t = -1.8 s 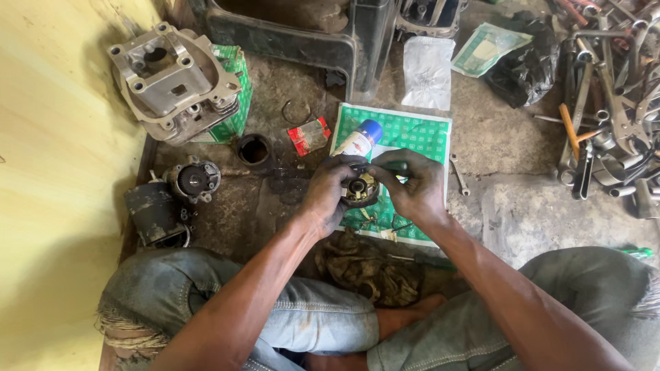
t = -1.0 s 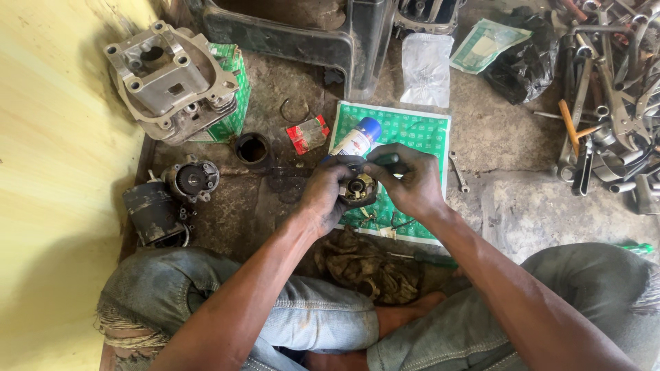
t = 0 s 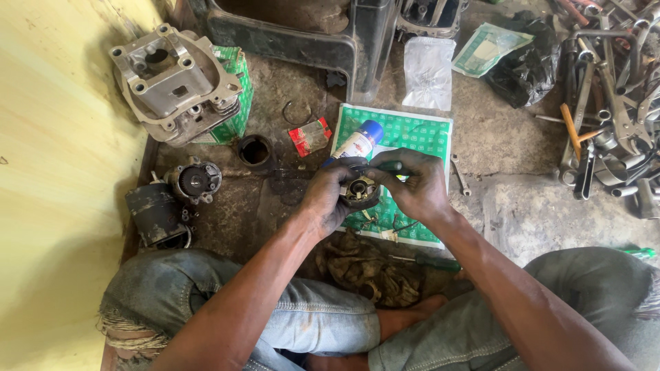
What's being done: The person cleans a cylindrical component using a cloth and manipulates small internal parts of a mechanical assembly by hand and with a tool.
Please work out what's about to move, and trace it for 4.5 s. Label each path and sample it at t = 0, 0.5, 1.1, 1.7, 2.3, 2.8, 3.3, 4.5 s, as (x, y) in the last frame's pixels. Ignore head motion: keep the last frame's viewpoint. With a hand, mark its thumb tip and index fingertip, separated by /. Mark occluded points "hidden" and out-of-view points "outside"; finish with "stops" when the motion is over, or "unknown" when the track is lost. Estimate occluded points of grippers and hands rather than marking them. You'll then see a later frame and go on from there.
round black motor end cap with brush holder: (359, 190) (358, 189) (358, 190) (350, 177) (352, 184) (362, 191) (362, 196) (364, 196)
left hand: (354, 175)/(362, 165) (354, 172)/(365, 166) (357, 170)/(366, 166) (350, 170)/(348, 158) (359, 188)/(353, 165) (361, 192)/(368, 173) (362, 193)/(373, 180) (362, 190)/(374, 178)

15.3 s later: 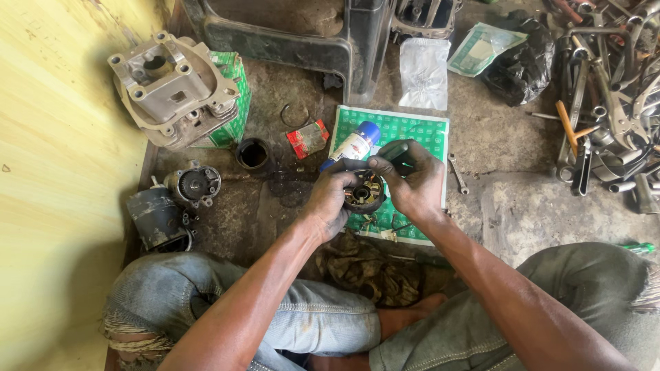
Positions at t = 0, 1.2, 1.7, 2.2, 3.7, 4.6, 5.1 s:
small green-handled screwdriver: (390, 156) (387, 164) (387, 164) (399, 158) (405, 160) (397, 155) (399, 151)
left hand: (358, 180)/(368, 166) (376, 219)/(359, 170) (377, 222)/(375, 173) (377, 214)/(366, 167) (379, 213)/(381, 184) (379, 210)/(378, 179) (379, 211)/(377, 173)
right hand: (373, 162)/(382, 156) (372, 171)/(382, 167) (377, 178)/(381, 159) (386, 171)/(390, 164) (388, 165)/(395, 156) (381, 163)/(386, 153) (383, 154)/(392, 149)

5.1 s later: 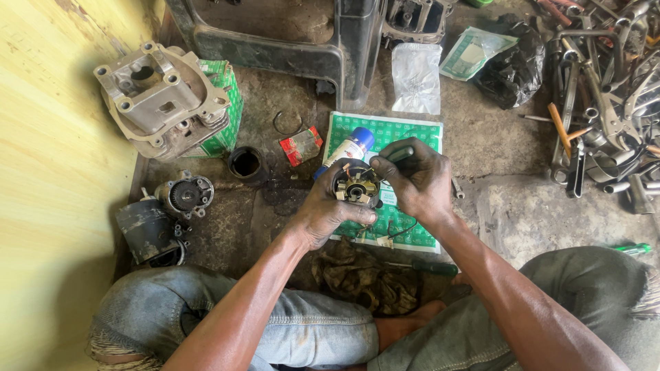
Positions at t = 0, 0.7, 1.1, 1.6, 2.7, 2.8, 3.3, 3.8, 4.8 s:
left hand: (373, 219)/(371, 181) (375, 217)/(370, 180) (375, 218)/(370, 176) (376, 216)/(371, 173) (375, 217)/(369, 174) (374, 217)/(370, 172) (377, 217)/(371, 174) (379, 215)/(370, 175) (372, 202)/(339, 160)

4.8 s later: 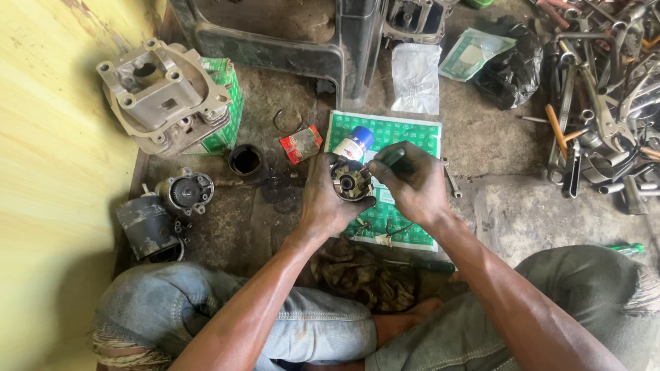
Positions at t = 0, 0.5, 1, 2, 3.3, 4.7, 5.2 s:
round black motor end cap with brush holder: (351, 181) (357, 184) (365, 200) (358, 190) stops
small green-handled screwdriver: (387, 162) (390, 166) (382, 197) (384, 180) (385, 169) (389, 162) (390, 164)
left hand: (373, 200)/(340, 158) (366, 211)/(354, 167) (383, 231)/(361, 177) (376, 218)/(359, 169) (379, 212)/(354, 166) (385, 211)/(364, 173) (380, 215)/(372, 179)
right hand: (373, 168)/(379, 162) (383, 173)/(375, 167) (382, 208)/(373, 200) (371, 187)/(370, 178) (372, 176)/(376, 174) (372, 171)/(378, 165) (372, 172)/(381, 165)

